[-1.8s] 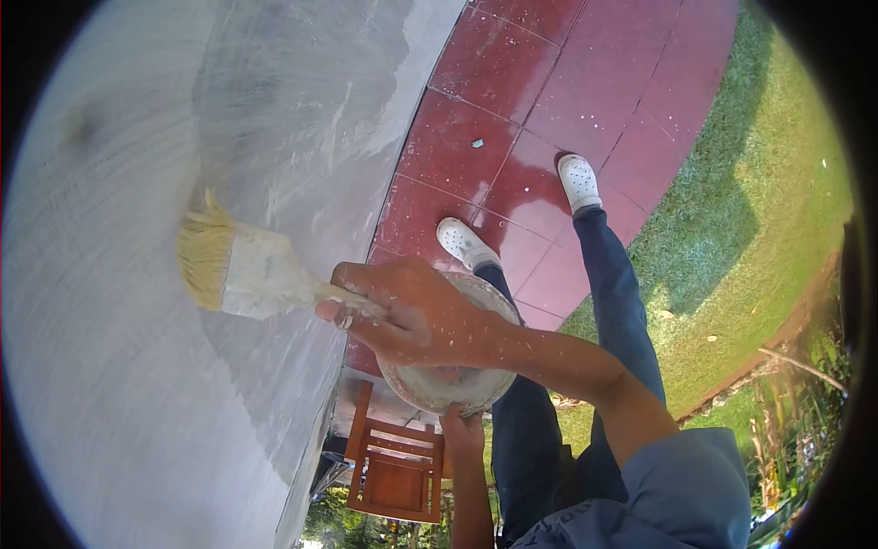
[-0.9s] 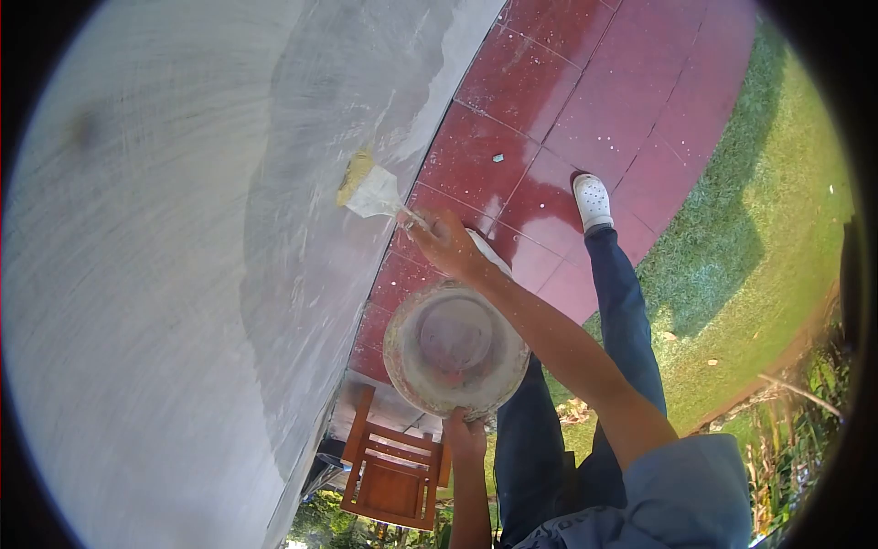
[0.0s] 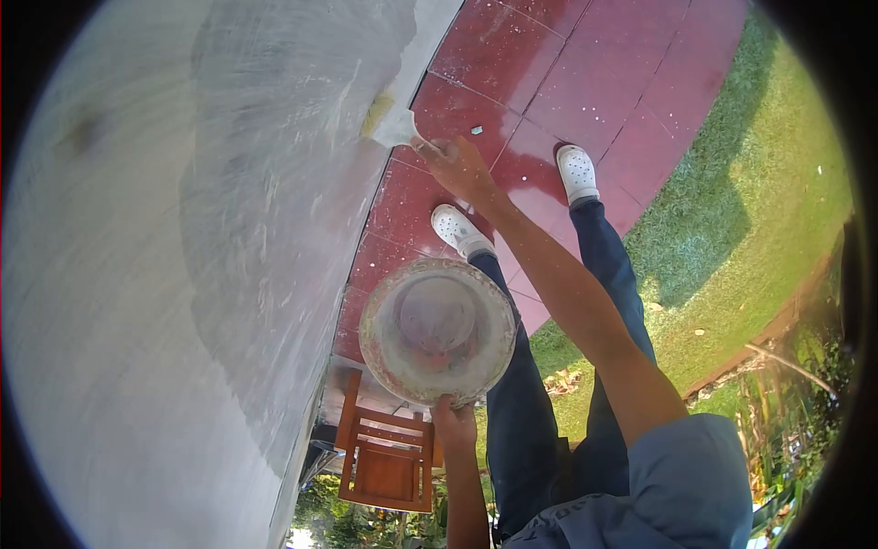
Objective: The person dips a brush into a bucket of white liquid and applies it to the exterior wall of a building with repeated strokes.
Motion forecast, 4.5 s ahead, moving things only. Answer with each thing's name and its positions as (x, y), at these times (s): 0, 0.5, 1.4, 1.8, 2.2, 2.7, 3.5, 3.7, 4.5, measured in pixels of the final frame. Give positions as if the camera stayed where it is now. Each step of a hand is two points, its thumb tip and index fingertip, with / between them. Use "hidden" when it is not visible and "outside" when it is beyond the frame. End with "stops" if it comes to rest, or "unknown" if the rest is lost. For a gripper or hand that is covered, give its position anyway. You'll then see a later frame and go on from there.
wide paintbrush with yellow bristles: (395, 126) (380, 123) (419, 148) (421, 151) (385, 132) (397, 135) (405, 103) (347, 139) (305, 154)
paint-stained red bucket: (438, 331) (435, 327) (440, 327) (441, 327) (444, 327) (451, 328) (458, 321) (455, 328) (446, 336)
right hand: (415, 145)/(432, 165) (401, 140)/(403, 160) (432, 165)/(444, 181) (421, 159)/(436, 176) (395, 143)/(414, 152) (420, 144)/(432, 158) (418, 106)/(433, 120) (398, 176)/(403, 186) (390, 189)/(375, 197)

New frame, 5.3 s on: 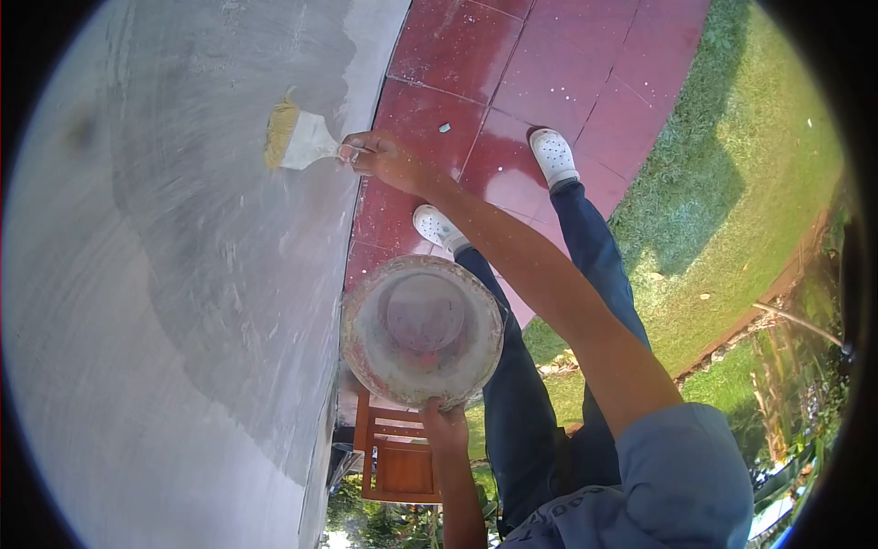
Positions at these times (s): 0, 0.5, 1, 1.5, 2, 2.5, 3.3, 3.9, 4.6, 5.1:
wide paintbrush with yellow bristles: (310, 141) (352, 140) (392, 120) (302, 112) (329, 103) (372, 84) (326, 85) (358, 70) (379, 120) (580, 284)
paint-stained red bucket: (423, 328) (428, 331) (428, 331) (429, 329) (429, 329) (425, 328) (430, 324) (425, 328) (421, 337) (431, 418)
left hand: (441, 399)/(433, 378) (445, 401)/(431, 377) (445, 400)/(436, 378) (448, 402)/(433, 378) (447, 400)/(437, 376) (447, 399)/(432, 375) (451, 400)/(436, 373) (450, 399)/(438, 375) (446, 409)/(436, 385) (462, 486)/(451, 471)
right hand: (339, 154)/(339, 167) (386, 155)/(389, 171) (402, 135)/(413, 144) (327, 123)/(342, 145) (364, 118)/(392, 139) (394, 85)/(405, 95) (364, 96)/(385, 108) (385, 78)/(402, 86) (398, 130)/(412, 142) (662, 332)/(640, 316)

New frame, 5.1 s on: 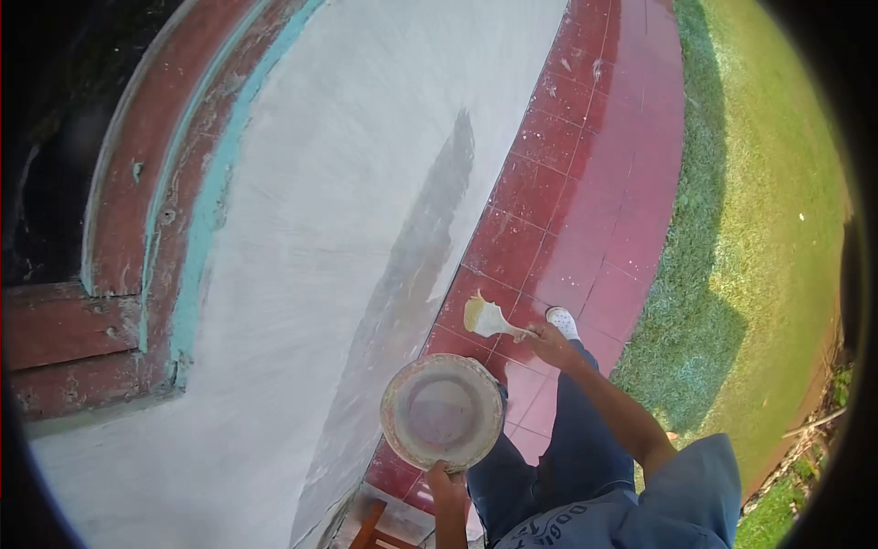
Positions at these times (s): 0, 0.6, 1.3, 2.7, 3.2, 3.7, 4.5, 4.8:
wide paintbrush with yellow bristles: (491, 320) (634, 335) (610, 410) (578, 410) (572, 409) (600, 213) (490, 155) (494, 128)
paint-stained red bucket: (442, 412) (467, 432) (519, 425) (552, 403) (528, 393) (515, 323) (483, 341) (483, 341)
left hand: (447, 467)/(444, 456) (481, 486)/(448, 469) (535, 492)/(496, 465) (557, 469)/(525, 444) (534, 456)/(505, 433) (512, 398)/(500, 375) (500, 384)/(494, 379) (499, 378)/(481, 373)
right hand: (520, 335)/(523, 341) (664, 355)/(657, 356) (682, 363)/(661, 373) (626, 392)/(619, 381) (613, 394)/(600, 387) (636, 219)/(621, 216) (497, 157)/(496, 156) (513, 138)/(506, 135)

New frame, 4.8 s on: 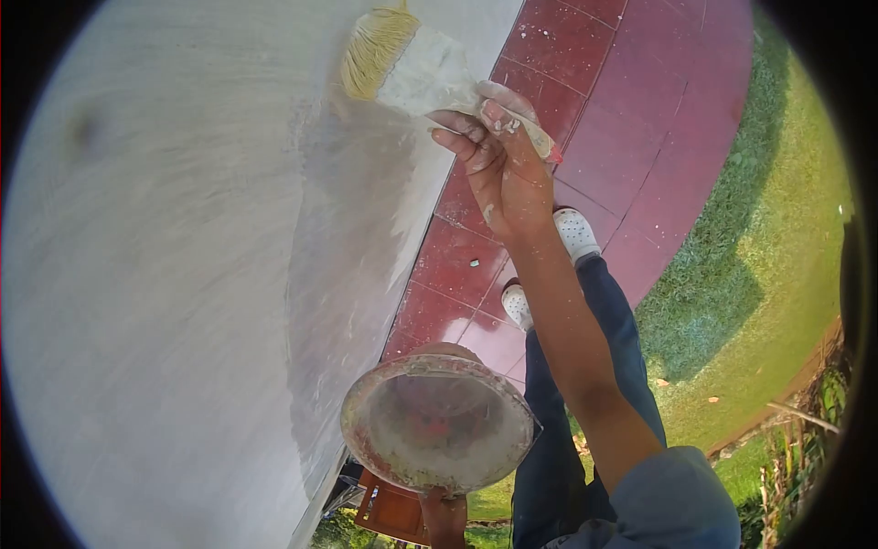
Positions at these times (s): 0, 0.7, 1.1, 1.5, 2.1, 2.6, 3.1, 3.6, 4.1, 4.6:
wide paintbrush with yellow bristles: (432, 75) (440, 91) (447, 126) (439, 111) (445, 132) (435, 152) (451, 154) (432, 147) (418, 158) (459, 155)
right hand: (492, 108)/(473, 92) (489, 114)/(475, 95) (462, 133)/(459, 125) (474, 126)/(466, 114) (483, 147)/(474, 127) (442, 158)/(447, 150) (469, 158)/(466, 154) (463, 165)/(459, 158) (446, 170)/(446, 161) (472, 156)/(473, 151)

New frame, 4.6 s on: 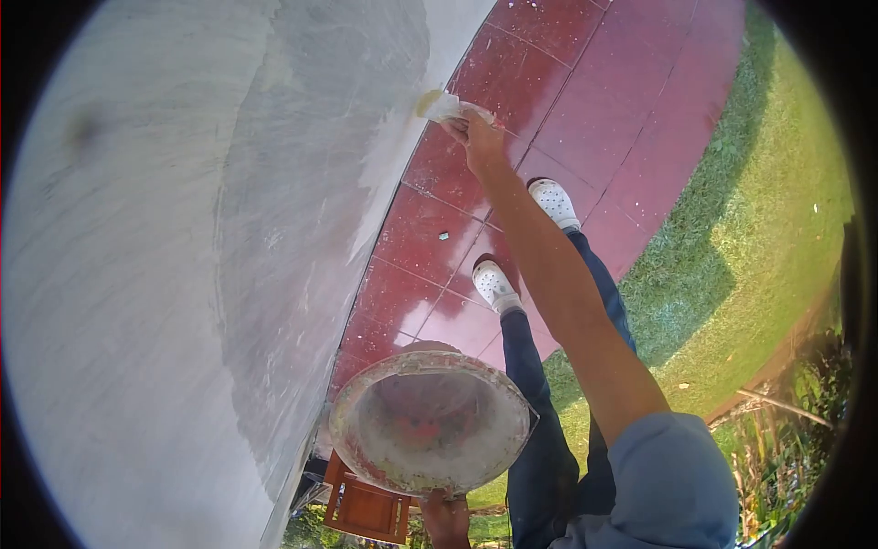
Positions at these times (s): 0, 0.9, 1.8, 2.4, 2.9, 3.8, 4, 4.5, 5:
wide paintbrush with yellow bristles: (446, 108) outside outside outside (333, 164) (362, 238) (433, 139) (429, 55) (552, 34)
paint-stained red bucket: (431, 419) (436, 412) (440, 411) (436, 410) (437, 404) (435, 398) (436, 400) (434, 409) (436, 410)
left hand: (454, 499)/(433, 477) (450, 493)/(424, 462) (451, 492)/(429, 462) (447, 492)/(429, 461) (449, 488)/(433, 456) (448, 478)/(431, 447) (447, 481)/(429, 451) (447, 487)/(428, 459) (458, 487)/(443, 457)
right hand: (461, 110)/(461, 106) (451, 3)/outside outside (461, 17)/outside (391, 198)/(358, 197) (387, 253)/(375, 241) (436, 148)/(431, 138) (463, 66)/(449, 56) (523, 5)/outside

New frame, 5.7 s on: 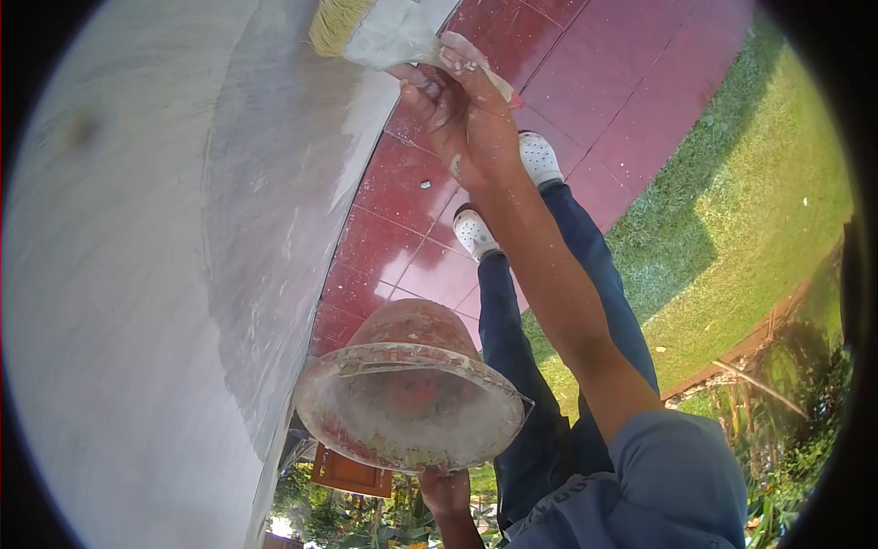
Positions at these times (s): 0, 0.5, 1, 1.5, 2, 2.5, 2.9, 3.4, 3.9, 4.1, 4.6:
wide paintbrush with yellow bristles: (395, 34) (532, 352) (531, 345) (571, 383) (548, 304) (374, 203) (351, 209) (362, 211) (366, 192) (370, 196) (341, 240)
paint-stained red bucket: (410, 388) (452, 325) (522, 339) (560, 360) (493, 315) (430, 297) (462, 292) (463, 297) (460, 295) (459, 295) (452, 296)
left hand: (440, 468)/(421, 437) (446, 395)/(424, 363) (507, 399)/(478, 363) (537, 413)/(514, 387) (475, 358)/(463, 336) (432, 323)/(423, 311) (437, 315)/(440, 308) (434, 332)/(437, 328) (440, 324)/(439, 322) stops
right hand: (453, 60)/(438, 50) (559, 367)/(557, 350) (534, 355)/(537, 341) (588, 389)/(585, 376) (571, 316)/(563, 302) (377, 211)/(374, 204) (370, 218)/(366, 208) (375, 224)/(373, 213) (368, 199)/(369, 192) (382, 207)/(381, 199) (360, 246)/(358, 241)

